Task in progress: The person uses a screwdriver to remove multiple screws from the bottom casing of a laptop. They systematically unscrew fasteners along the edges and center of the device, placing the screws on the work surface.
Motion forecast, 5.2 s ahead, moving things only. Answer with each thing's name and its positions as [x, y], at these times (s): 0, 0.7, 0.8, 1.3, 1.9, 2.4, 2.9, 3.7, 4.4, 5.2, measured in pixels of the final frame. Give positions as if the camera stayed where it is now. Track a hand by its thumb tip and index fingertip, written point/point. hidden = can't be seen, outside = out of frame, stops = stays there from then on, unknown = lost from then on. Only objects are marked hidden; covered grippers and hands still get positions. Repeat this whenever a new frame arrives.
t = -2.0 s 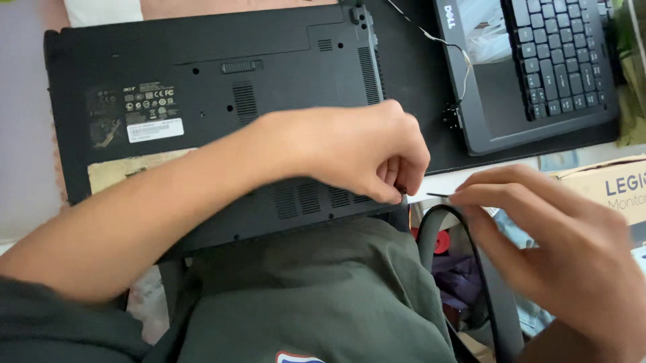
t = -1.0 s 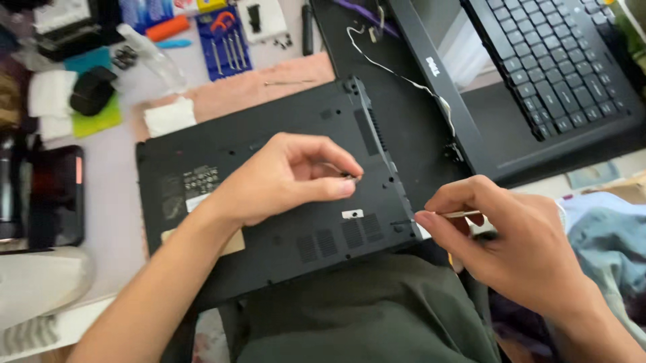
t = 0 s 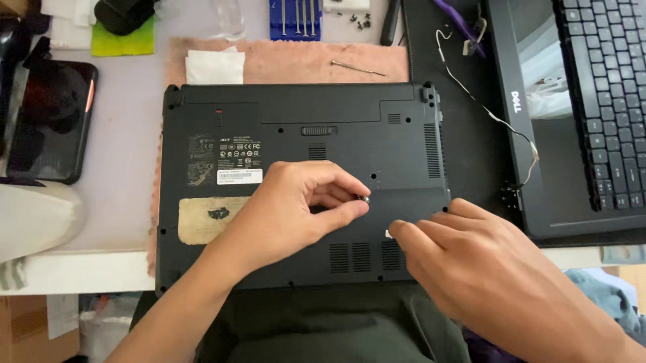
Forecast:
small silver precision screwdriver: hidden hidden hidden hidden hidden hidden hidden hidden [442, 251] [420, 293]
bunch of small black screws: [363, 199] [361, 203] [361, 205] [362, 207] [364, 208] [399, 251] [399, 245] [392, 241] [400, 243] [382, 212]
left hand: [367, 209]/[369, 200] [363, 214]/[366, 207] [362, 216]/[364, 208] [363, 221]/[366, 209] [364, 223]/[366, 211] [397, 256]/[402, 249] [390, 250]/[395, 248] [402, 255]/[407, 244] [399, 251]/[406, 242] [388, 219]/[406, 203]
right hand: [414, 237]/[433, 268] [399, 244]/[450, 271] [399, 246]/[446, 269] [403, 233]/[448, 271] [463, 239]/[441, 271] [440, 236]/[445, 262] [443, 239]/[439, 254] [407, 245]/[446, 248] [454, 268]/[450, 259] [411, 306]/[396, 281]

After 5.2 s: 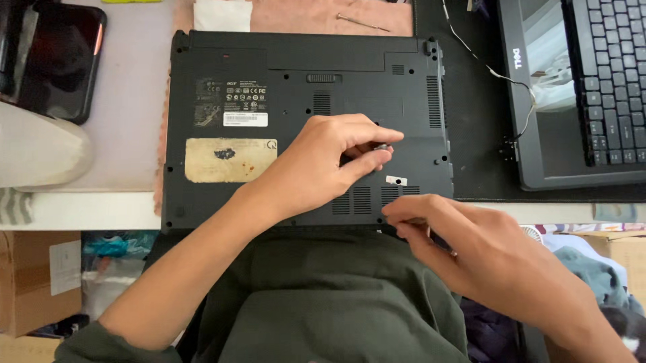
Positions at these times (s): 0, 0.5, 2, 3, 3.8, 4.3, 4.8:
small silver precision screwdriver: [416, 223] [406, 221] [397, 221] [395, 220] [404, 219] [416, 184] [385, 142]
bunch of small black screws: [382, 147] [360, 143] hidden hidden hidden [368, 182] [342, 141]
left hand: [388, 153]/[405, 140] [369, 151]/[364, 151] [368, 206]/[381, 203] [360, 226]/[356, 233] [360, 223]/[374, 224] [369, 193]/[382, 156] [344, 153]/[353, 124]
right hand: [407, 236]/[393, 213] [399, 233]/[394, 219] [387, 243]/[435, 241] [390, 237]/[434, 234] [424, 232]/[420, 226] [419, 195]/[427, 187] [385, 152]/[389, 145]

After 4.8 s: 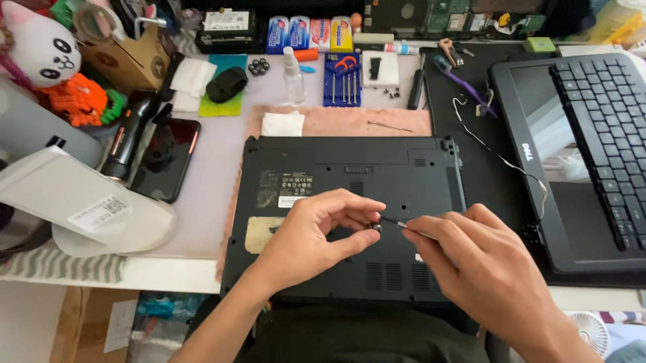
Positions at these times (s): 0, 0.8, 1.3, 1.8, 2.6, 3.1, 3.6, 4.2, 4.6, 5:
small silver precision screwdriver: [412, 229] [390, 232] [352, 300] hidden hidden hidden hidden hidden hidden hidden
bunch of small black screws: [376, 227] [374, 226] [339, 224] [326, 237] [305, 256] [311, 274] [318, 294] [322, 296] stops
left hand: [377, 237]/[384, 213] [377, 237]/[382, 221] [342, 235]/[349, 222] [327, 232]/[322, 228] [304, 267]/[304, 263] [308, 309]/[312, 305] [310, 302]/[312, 301] [314, 304]/[318, 303] [321, 301]/[324, 301] [314, 305]/[315, 306]
right hand: [412, 237]/[415, 232] [394, 239]/[399, 235] [357, 305]/[369, 305] [373, 280]/[370, 321] [362, 300]/[343, 324] [371, 275]/[371, 308] [332, 293]/[377, 312] [383, 274]/[388, 312] [377, 279]/[394, 312] [370, 276]/[376, 312]

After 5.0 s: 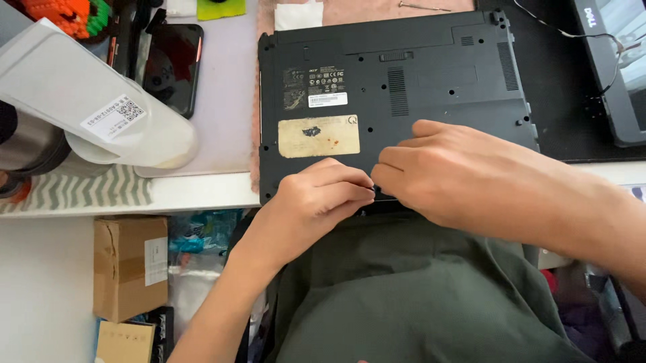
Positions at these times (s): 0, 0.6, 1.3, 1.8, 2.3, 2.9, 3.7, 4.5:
small silver precision screwdriver: hidden hidden hidden hidden hidden hidden [380, 190] [385, 165]
bunch of small black screws: [373, 190] hidden hidden [378, 187] hidden hidden [370, 188] [366, 172]
left hand: [366, 199]/[366, 200] [369, 196]/[367, 197] [371, 195]/[369, 194] [372, 195]/[374, 191] [374, 195]/[374, 190] [370, 195]/[362, 175] [371, 198]/[359, 167] [366, 181]/[345, 147]
right hand: [424, 164]/[434, 199] [419, 170]/[420, 200] [419, 168]/[414, 191] [435, 157]/[422, 191] [429, 158]/[443, 197] [420, 174]/[393, 192] [426, 163]/[411, 192] [418, 142]/[411, 160]

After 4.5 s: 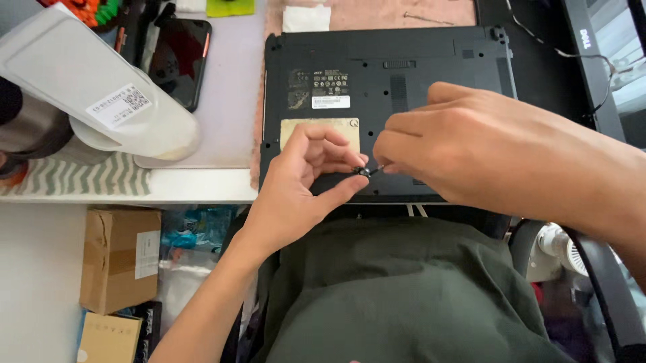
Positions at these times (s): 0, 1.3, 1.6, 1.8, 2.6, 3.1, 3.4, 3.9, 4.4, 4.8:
small silver precision screwdriver: [382, 167] [270, 171] [255, 184] [253, 184] [248, 183] [245, 182] [241, 186] [254, 173] [246, 179] [241, 180]
bunch of small black screws: [362, 172] [245, 152] [243, 151] [241, 154] [234, 200] [242, 198] stops
left hand: [363, 182]/[344, 147] [242, 156]/[253, 144] [241, 157]/[248, 144] [240, 159]/[248, 148] [235, 206]/[241, 196] [243, 205]/[247, 192] [244, 202]/[247, 191] [245, 205]/[240, 169] [244, 204]/[237, 166] [244, 205]/[233, 162]
right hand: [414, 146]/[407, 164] [263, 182]/[255, 168] [254, 196]/[235, 177] [244, 197]/[243, 188] [247, 185]/[220, 171] [242, 185]/[236, 173] [241, 192]/[230, 174] [260, 173]/[231, 155] [247, 182]/[227, 161] [236, 196]/[222, 182]

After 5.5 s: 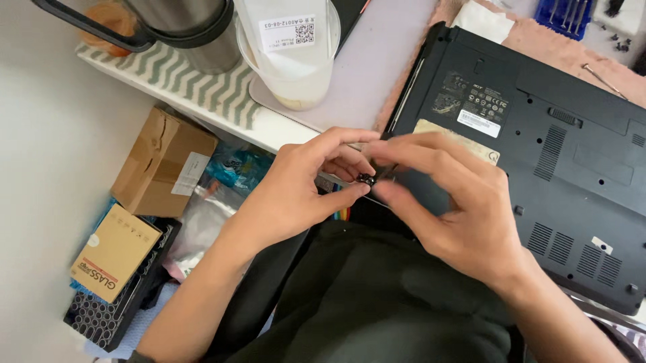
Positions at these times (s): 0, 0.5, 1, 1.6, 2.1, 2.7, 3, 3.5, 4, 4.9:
small silver precision screwdriver: [388, 170] [400, 164] [400, 165] [403, 168] [382, 181] [401, 171] [405, 166] [407, 164] hidden hidden
right hand: [378, 181]/[375, 151] [396, 167]/[383, 135] [398, 167]/[387, 136] [401, 166]/[389, 135] [378, 187]/[378, 178] [380, 181]/[379, 150] [404, 165]/[380, 139] [407, 161]/[387, 134] [391, 176]/[379, 137] [400, 163]/[375, 128]

